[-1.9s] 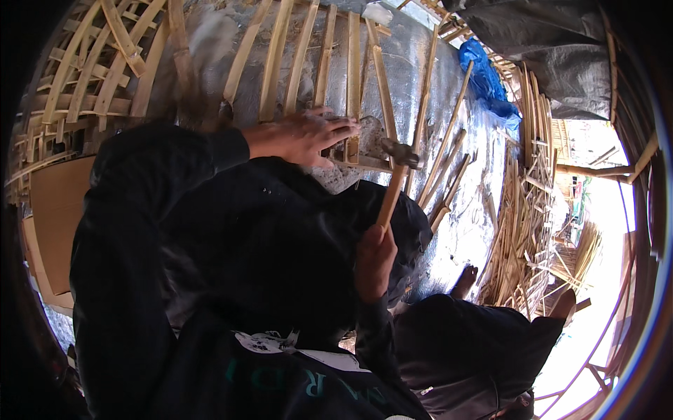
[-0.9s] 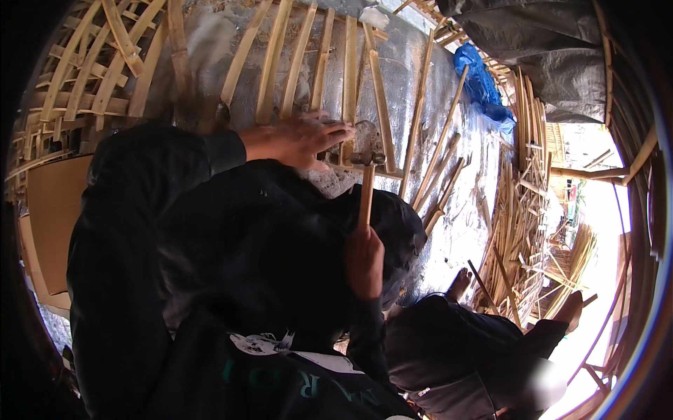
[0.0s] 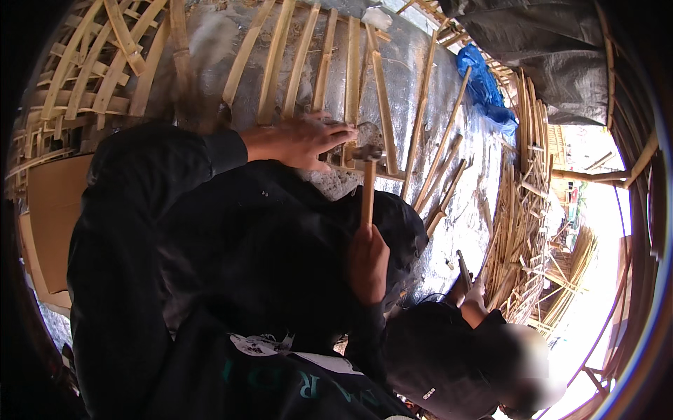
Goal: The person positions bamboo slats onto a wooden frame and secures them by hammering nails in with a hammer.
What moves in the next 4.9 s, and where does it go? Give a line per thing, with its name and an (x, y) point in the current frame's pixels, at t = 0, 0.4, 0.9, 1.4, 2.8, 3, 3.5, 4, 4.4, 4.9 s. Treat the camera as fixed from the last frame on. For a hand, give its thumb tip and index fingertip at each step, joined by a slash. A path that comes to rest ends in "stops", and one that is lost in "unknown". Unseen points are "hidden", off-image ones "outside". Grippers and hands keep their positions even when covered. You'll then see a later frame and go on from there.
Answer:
wooden-handled hammer: (368, 189) (377, 194) (360, 197) (358, 191) (349, 187) (365, 188) (357, 189) (352, 188) (352, 194) (361, 191)
bamboo slat frame: (311, 77) (313, 74) (318, 71) (321, 64) (316, 64) (319, 65) (314, 66) stops
left hand: (327, 170)/(355, 136) (327, 170)/(355, 133) (324, 171)/(354, 138) (321, 166)/(353, 133) (313, 165)/(342, 134) (317, 166)/(347, 134) stops
right hand: (365, 225)/(358, 240) (363, 227)/(354, 240) (350, 231)/(344, 240) (353, 221)/(349, 233) (345, 218)/(347, 228) (355, 216)/(356, 228) (347, 223)/(349, 235) stops

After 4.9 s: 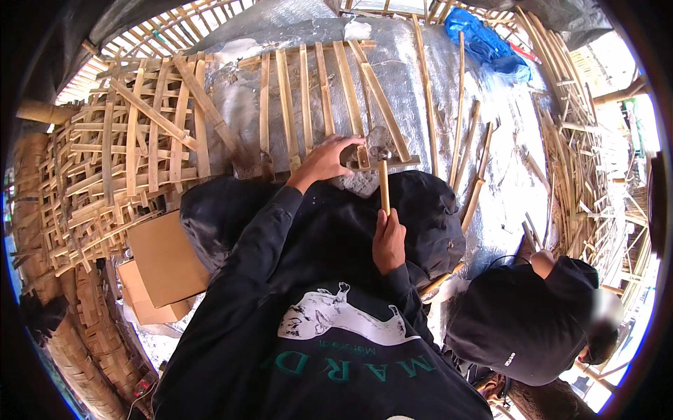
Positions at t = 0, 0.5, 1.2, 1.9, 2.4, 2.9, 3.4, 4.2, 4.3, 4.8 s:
wooden-handled hammer: (384, 183) (377, 183) (371, 183) (379, 182) (371, 183) (375, 182) (370, 183) (376, 182) (382, 182) (366, 182)

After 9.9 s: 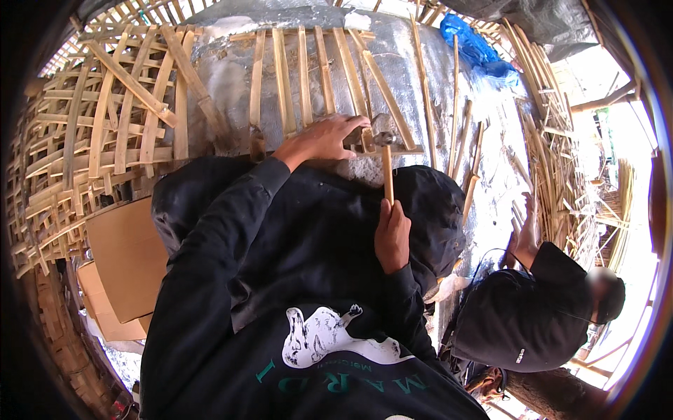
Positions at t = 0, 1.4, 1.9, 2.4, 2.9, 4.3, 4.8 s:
wooden-handled hammer: (387, 171) (387, 170) (385, 169) (386, 169) (466, 129) (430, 107) (418, 106)
left hand: (355, 156)/(368, 124) (355, 157)/(370, 123) (357, 155)/(372, 122) (356, 153)/(369, 123) (349, 154)/(364, 122) (360, 187)/(324, 163) (344, 181)/(323, 144)
right hand: (383, 201)/(387, 213) (382, 199)/(389, 211) (384, 199)/(390, 210) (385, 196)/(391, 207) (451, 135)/(445, 150) (409, 122)/(414, 138) (397, 134)/(408, 140)

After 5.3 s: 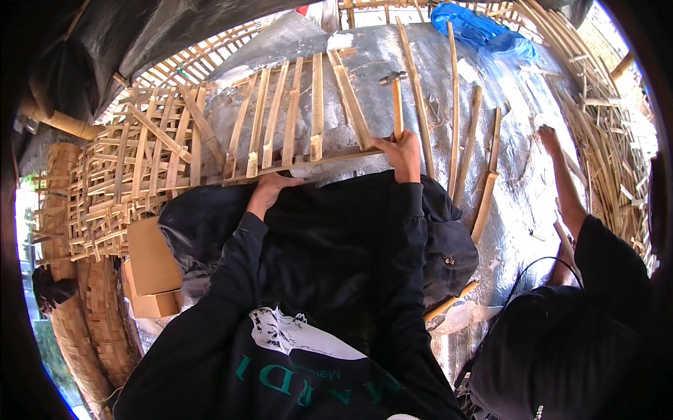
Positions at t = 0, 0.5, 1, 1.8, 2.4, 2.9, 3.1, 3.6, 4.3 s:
wooden-handled hammer: (397, 107) (402, 111) (397, 117) (425, 115) (449, 121) (430, 108) (421, 115) stops
bamboo slat frame: (293, 113) (298, 115) (290, 116) (294, 112) (291, 96) (297, 99) (298, 112) (302, 113) (293, 110)
left hand: (304, 184)/(303, 169) (291, 195)/(291, 182) (253, 136)/(251, 147) (242, 137)/(247, 148) (238, 131)/(243, 140) (247, 132)/(251, 139) (252, 141)/(254, 151) (254, 142)/(239, 135) (250, 145)/(247, 145)
right hand: (378, 140)/(393, 146) (380, 141)/(397, 147) (393, 150)/(402, 150) (407, 144)/(419, 144) (425, 141)/(439, 144) (406, 126)/(414, 126) (402, 139)/(413, 139) (403, 139)/(413, 144) (399, 136)/(406, 141)

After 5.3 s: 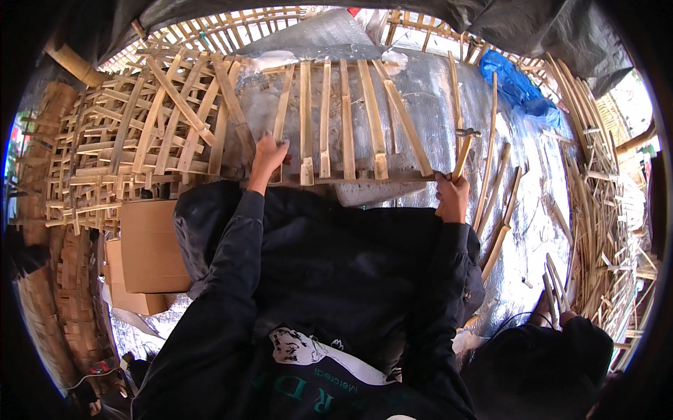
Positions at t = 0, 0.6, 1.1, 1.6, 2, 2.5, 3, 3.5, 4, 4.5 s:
wooden-handled hammer: (462, 160) (458, 156) (452, 150) (416, 186) (414, 196) (407, 197) (403, 199) (408, 197) stops
left hand: (284, 141)/(272, 139) (298, 134)/(293, 124) (351, 198)/(381, 158) (356, 215)/(388, 164) (359, 209)/(386, 159) stops
right hand: (437, 175)/(442, 179) (434, 172)/(438, 178) (437, 180)/(440, 180) (407, 213)/(407, 231) (407, 227)/(414, 232) (403, 228)/(410, 233) stops

